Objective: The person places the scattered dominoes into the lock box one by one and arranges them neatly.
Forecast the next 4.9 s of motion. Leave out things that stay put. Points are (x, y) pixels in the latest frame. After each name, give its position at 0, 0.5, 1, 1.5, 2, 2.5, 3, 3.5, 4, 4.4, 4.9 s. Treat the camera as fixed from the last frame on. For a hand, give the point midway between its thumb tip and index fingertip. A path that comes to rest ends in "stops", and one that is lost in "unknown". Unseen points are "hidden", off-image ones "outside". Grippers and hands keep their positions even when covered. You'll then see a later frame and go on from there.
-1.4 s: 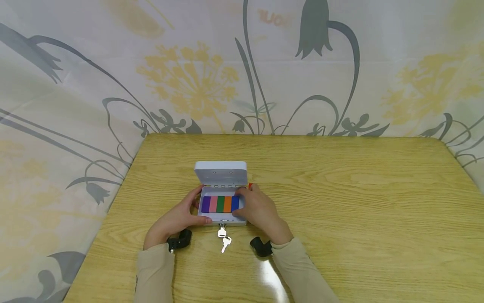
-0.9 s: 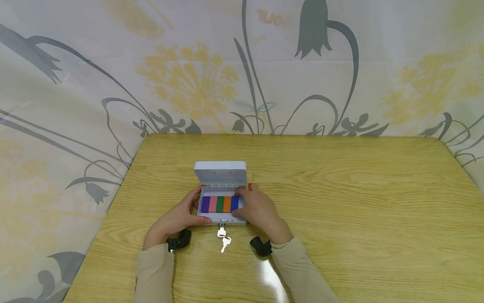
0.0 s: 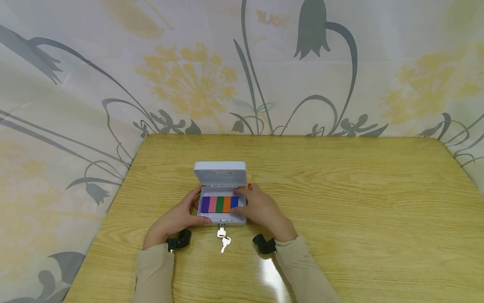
right hand: (234, 202) (244, 194) (250, 188) (257, 183) (258, 185) (255, 189) stops

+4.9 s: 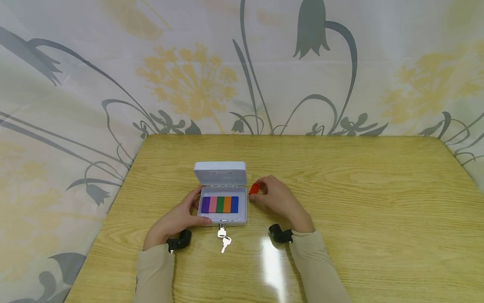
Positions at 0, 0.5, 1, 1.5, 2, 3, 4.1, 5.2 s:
red domino: (254, 189) (255, 187) (252, 189) (249, 191) (245, 195) (241, 198) (241, 201) (241, 203)
right hand: (255, 190) (255, 189) (252, 191) (249, 193) (246, 196) (242, 199) (243, 201) (244, 202)

